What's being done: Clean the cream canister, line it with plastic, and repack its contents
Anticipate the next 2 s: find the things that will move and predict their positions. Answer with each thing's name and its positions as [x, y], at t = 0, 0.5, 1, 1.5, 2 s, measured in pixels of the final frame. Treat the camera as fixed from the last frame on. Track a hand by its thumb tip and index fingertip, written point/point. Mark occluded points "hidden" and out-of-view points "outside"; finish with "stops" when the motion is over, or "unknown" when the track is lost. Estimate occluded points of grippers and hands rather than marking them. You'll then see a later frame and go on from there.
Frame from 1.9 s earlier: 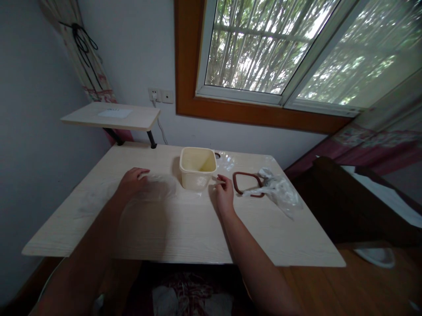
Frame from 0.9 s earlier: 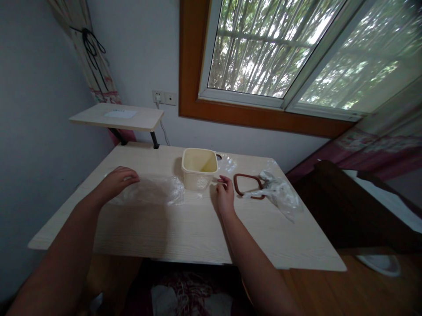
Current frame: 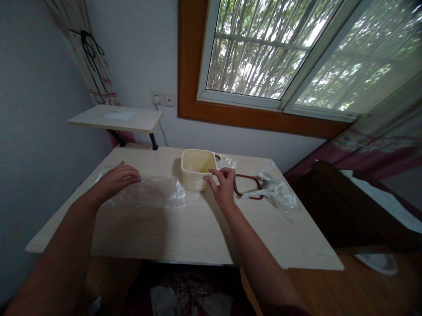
cream plastic canister: [198, 169] [216, 166] stops
clear plastic liner bag: [145, 192] [160, 191] [168, 190] stops
left hand: [140, 179]/[138, 181] [152, 179]/[150, 180] [157, 174]/[155, 175] [161, 175]/[160, 176] [134, 173]/[141, 174]
right hand: [207, 177]/[209, 171] [227, 171]/[227, 169] [236, 179]/[236, 172] [199, 201]/[196, 196] [214, 191]/[214, 191]

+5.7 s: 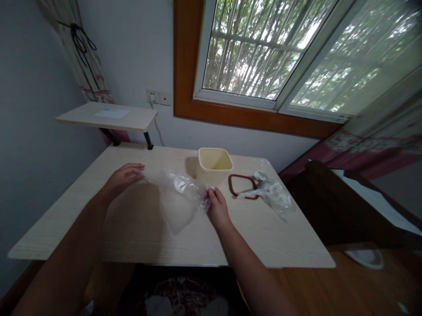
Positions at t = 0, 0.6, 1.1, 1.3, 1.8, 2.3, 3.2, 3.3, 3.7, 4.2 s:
clear plastic liner bag: [177, 195] [164, 183] [163, 191] [164, 193] [159, 193] stops
left hand: [144, 176]/[142, 177] [136, 146]/[135, 146] [143, 153]/[141, 152] [145, 155]/[138, 149] [198, 204]/[196, 199] [196, 202]/[194, 201] [191, 199]/[186, 202] [191, 200]/[185, 201] [190, 199]/[187, 196] [192, 199]/[195, 197]
right hand: [210, 190]/[207, 195] [205, 192]/[203, 195] [204, 192]/[205, 196] [205, 191]/[207, 197] [206, 190]/[206, 195] [199, 197]/[195, 190] [189, 205]/[189, 197] [189, 204]/[189, 199] [193, 202]/[191, 200] [194, 200]/[193, 199]

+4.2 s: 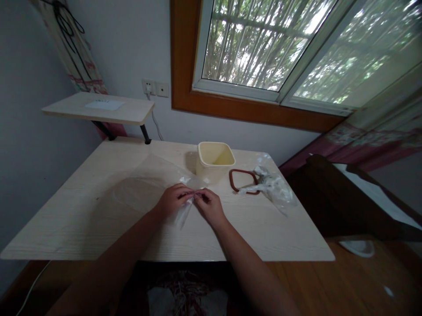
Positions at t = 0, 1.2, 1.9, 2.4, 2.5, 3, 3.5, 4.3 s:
clear plastic liner bag: [157, 187] [156, 188] [169, 184] [178, 181] [181, 182] [181, 188] [179, 186] [184, 189]
left hand: [192, 195]/[195, 193] [191, 196]/[194, 197] [178, 187]/[176, 187] [155, 174]/[154, 175] [157, 174]/[156, 175] [183, 188]/[175, 176] [151, 182]/[160, 171] [172, 180]/[166, 189]
right hand: [195, 196]/[193, 195] [197, 194]/[196, 195] [204, 193]/[205, 195] [209, 190]/[209, 193] [209, 189]/[211, 191] [204, 193]/[208, 186] [209, 192]/[210, 186] [207, 190]/[207, 189]

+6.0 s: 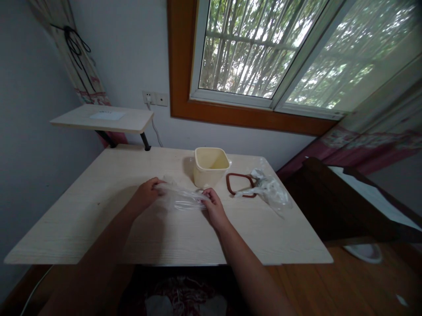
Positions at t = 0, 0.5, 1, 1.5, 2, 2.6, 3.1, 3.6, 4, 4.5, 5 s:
clear plastic liner bag: [181, 196] [183, 201] [186, 197] [186, 197] [186, 203] [182, 195] [179, 196] [182, 198] stops
left hand: [162, 191]/[163, 189] [176, 195]/[174, 193] [172, 199]/[170, 191] [161, 194]/[168, 189] [177, 201]/[179, 193] [170, 187]/[171, 179] [178, 195]/[175, 183] [174, 198]/[173, 194] [173, 185]/[167, 196] [175, 196]/[172, 191] [170, 192]/[165, 193]
right hand: [200, 200]/[203, 197] [192, 208]/[198, 206] [208, 201]/[213, 198] [202, 199]/[208, 193] [195, 202]/[200, 200] [201, 192]/[202, 190] [186, 198]/[186, 191] [192, 195]/[196, 188] [195, 191]/[191, 193] [190, 200]/[193, 192] [198, 194]/[203, 188]

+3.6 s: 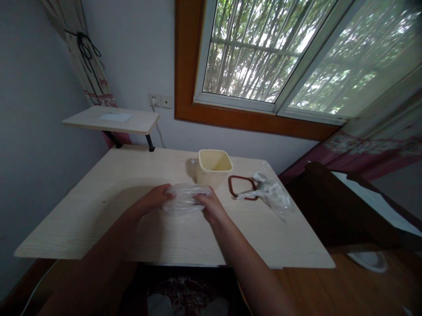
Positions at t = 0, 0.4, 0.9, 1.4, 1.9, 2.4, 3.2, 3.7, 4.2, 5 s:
clear plastic liner bag: [185, 198] [184, 199] [184, 199] [186, 199] [199, 184] [217, 158] [217, 162] [215, 167] stops
left hand: [177, 198]/[176, 194] [177, 185]/[170, 196] [178, 196]/[176, 191] [174, 192]/[168, 193] [173, 177]/[169, 170] [196, 151]/[192, 147] [196, 157]/[196, 151] [201, 165]/[199, 154] [201, 156]/[200, 153] [200, 155]/[200, 154]
right hand: [195, 195]/[199, 189] [198, 191]/[194, 193] [193, 200]/[196, 192] [200, 195]/[206, 188] [230, 182]/[237, 174] [238, 153]/[244, 152] [238, 158]/[241, 154] [234, 161]/[235, 156] [231, 163]/[231, 157] [230, 156]/[228, 159]

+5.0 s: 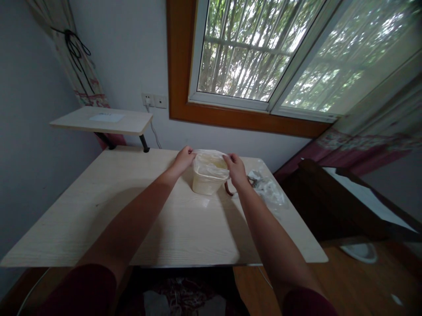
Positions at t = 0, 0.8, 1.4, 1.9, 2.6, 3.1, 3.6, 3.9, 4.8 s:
cream plastic canister: [210, 175] [210, 180] [210, 181] [208, 181] [208, 181] [209, 179] [198, 174] [198, 171] [196, 170]
clear plastic liner bag: [211, 165] [211, 171] [213, 172] [208, 173] [210, 173] [210, 172] [199, 172] [198, 170] [196, 168]
left hand: [195, 155]/[195, 154] [193, 164]/[194, 158] [206, 178]/[208, 175] [204, 194]/[200, 188] [204, 170]/[206, 171] [202, 172]/[197, 176] [191, 161]/[191, 156] [188, 158]/[188, 158] [184, 159]/[187, 160]
right hand: [225, 156]/[223, 158] [223, 157]/[218, 163] [233, 158]/[229, 156] [212, 179]/[211, 180] [218, 184]/[216, 184] [217, 193]/[221, 190] [211, 185]/[208, 186] [206, 190]/[200, 179] [206, 188]/[202, 182]

